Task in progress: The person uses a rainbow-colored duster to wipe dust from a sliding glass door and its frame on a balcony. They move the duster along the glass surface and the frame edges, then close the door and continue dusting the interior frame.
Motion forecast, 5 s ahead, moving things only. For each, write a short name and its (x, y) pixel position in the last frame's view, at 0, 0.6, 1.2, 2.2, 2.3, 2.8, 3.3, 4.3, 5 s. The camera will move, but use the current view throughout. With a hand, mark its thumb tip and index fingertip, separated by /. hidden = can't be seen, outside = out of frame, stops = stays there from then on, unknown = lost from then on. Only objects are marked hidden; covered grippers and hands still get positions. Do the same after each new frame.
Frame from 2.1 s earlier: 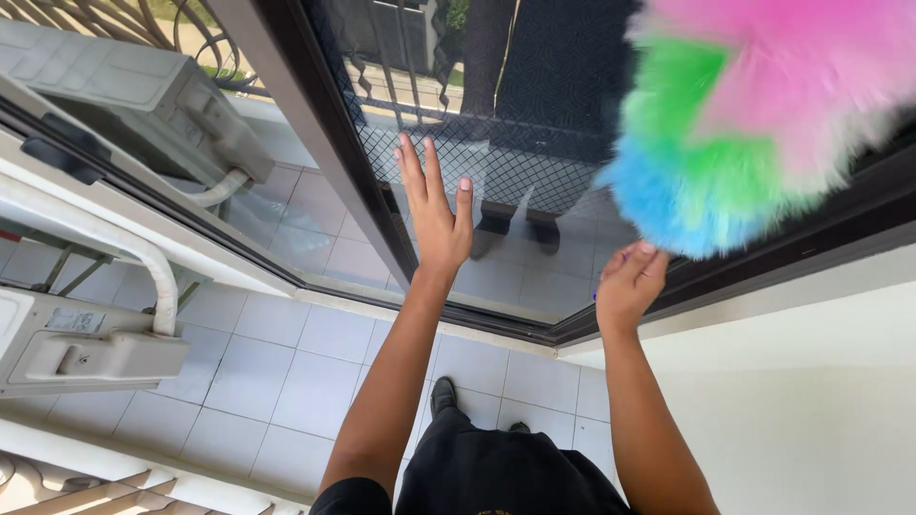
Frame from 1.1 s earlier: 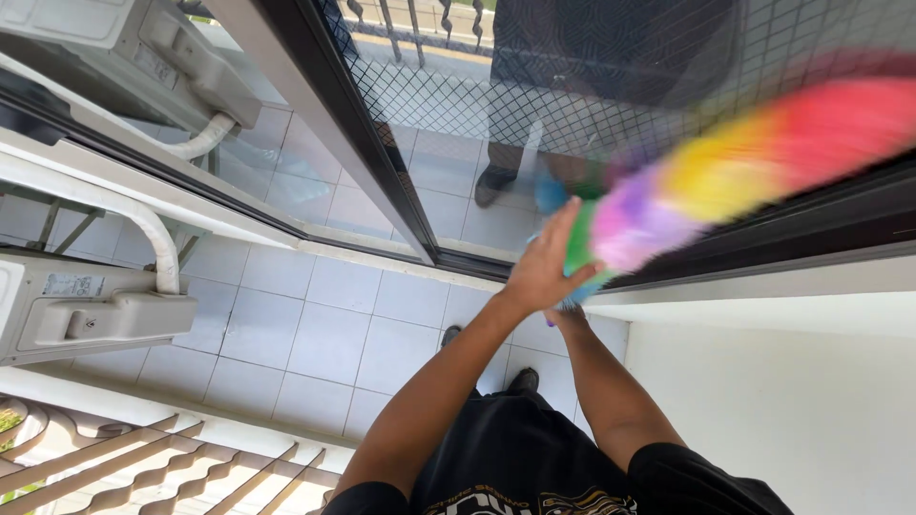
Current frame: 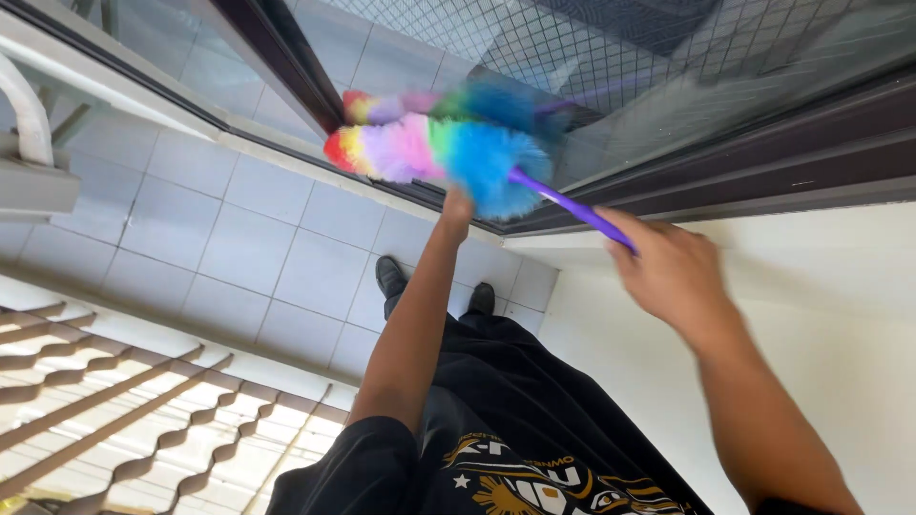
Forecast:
rainbow duster with purple handle: (465, 157) (411, 145) (460, 201) (11, 158) outside outside outside (21, 18) (111, 70)
dark-framed sliding glass door: (186, 64) (186, 64) (186, 64) (186, 64) (186, 64) (186, 64) outside outside outside
left hand: (467, 187)/(472, 190) (480, 236)/(470, 228) (435, 237)/(419, 223) (11, 113)/(39, 150) outside outside outside outside (121, 48)/(114, 4)
right hand: (606, 244)/(599, 213) (531, 186)/(518, 168) (494, 184)/(495, 178) outside outside outside outside outside outside

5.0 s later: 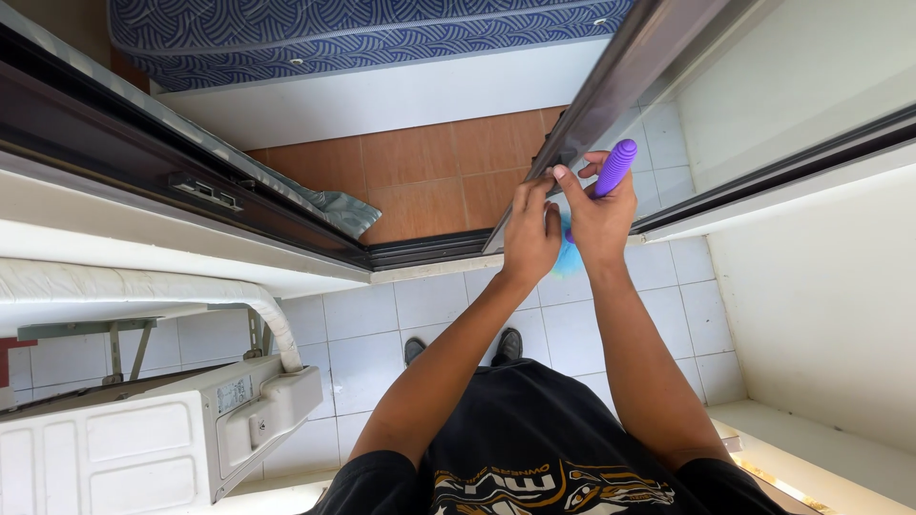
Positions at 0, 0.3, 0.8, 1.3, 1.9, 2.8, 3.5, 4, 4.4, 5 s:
rainbow duster with purple handle: (584, 222) (571, 228) (462, 221) (434, 134) outside (582, 65) (531, 91) (511, 89) (480, 103) (387, 117)
dark-framed sliding glass door: (744, 107) (739, 99) (619, 116) (619, 116) (619, 116) (619, 116) (579, 142) (600, 148) (547, 152) (474, 160)
left hand: (548, 208)/(548, 178) (541, 208)/(549, 179) (451, 223)/(457, 209) (459, 148)/(456, 148) (540, 27)/(554, 29) (579, 79)/(577, 89) (531, 107)/(558, 121) (507, 103)/(562, 126) (466, 121)/(498, 146) (367, 128)/(385, 166)
right hand: (557, 172)/(587, 156) (547, 174)/(574, 168) (445, 177)/(453, 188) (433, 69)/(434, 84) outside (544, 126)/(535, 159) (597, 136)/(571, 164) (556, 126)/(542, 148) (467, 147)/(443, 167) (358, 125)/(350, 134)

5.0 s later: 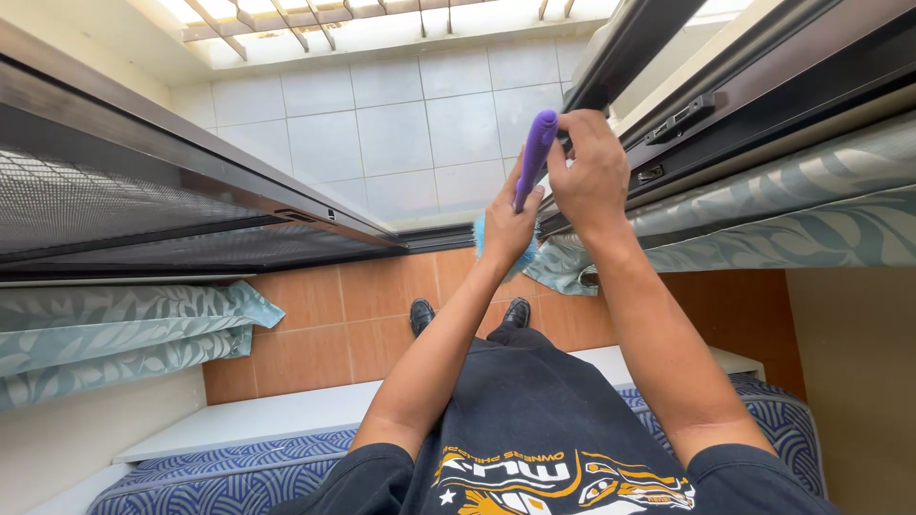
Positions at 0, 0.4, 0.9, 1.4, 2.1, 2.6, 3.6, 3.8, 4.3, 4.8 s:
rainbow duster with purple handle: (518, 205) (553, 197) (580, 192) (502, 223) (438, 261) (519, 261) (503, 248) (472, 257) (361, 265) (303, 233)
dark-framed sliding glass door: (429, 122) (435, 116) (448, 115) (430, 119) stops
sliding mesh screen door: (143, 215) (143, 215) (143, 215) (143, 215) (143, 215) (143, 215) (143, 215) (143, 215) (143, 215) (20, 180)
left hand: (539, 188)/(521, 143) (573, 187)/(569, 144) (606, 179)/(601, 144) (528, 209)/(525, 189) (455, 241)/(462, 234) (543, 243)/(553, 245) (528, 233)/(536, 236) (494, 237)/(501, 241) (336, 232)/(325, 227) (292, 203)/(260, 194)
right hand: (548, 138)/(557, 127) (589, 128)/(597, 126) (631, 117)/(636, 113) (621, 119)/(632, 119) (643, 144)/(637, 148) (642, 127)/(626, 142) (667, 122)/(634, 140) (602, 153)/(583, 163) (619, 107)/(627, 110) (508, 155)/(549, 125)

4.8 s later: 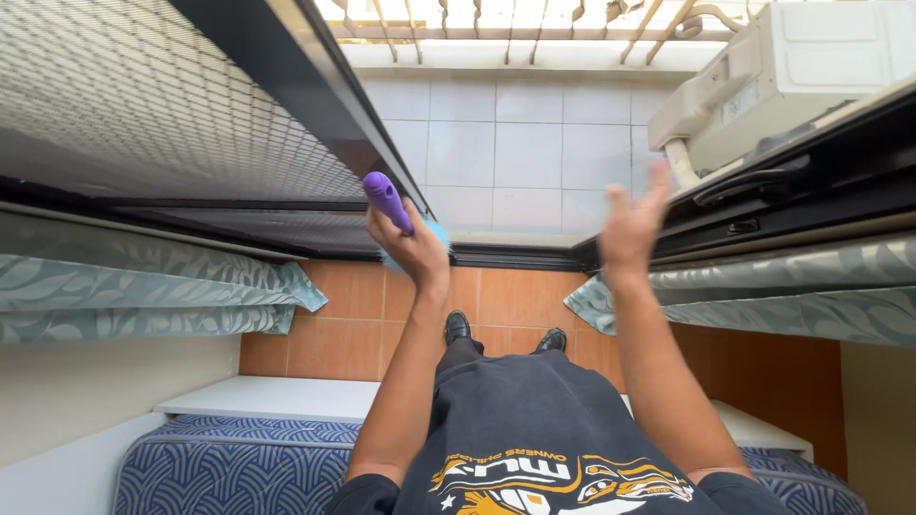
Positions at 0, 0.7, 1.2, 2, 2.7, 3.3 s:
rainbow duster with purple handle: (408, 232) (533, 254) (442, 273) (457, 321) (551, 264) (544, 268)
sliding mesh screen door: (186, 143) (458, 146) (587, 160) (596, 154) stops
left hand: (405, 203)/(377, 189) (544, 229)/(543, 209) (413, 228)/(371, 221) (555, 297)/(544, 293) (477, 313)/(473, 310) (479, 305)/(477, 304)
right hand: (610, 191)/(655, 170) (553, 192)/(614, 171) (752, 204)/(837, 204) (577, 320)/(579, 285) (656, 275)/(671, 272) (670, 284)/(688, 283)

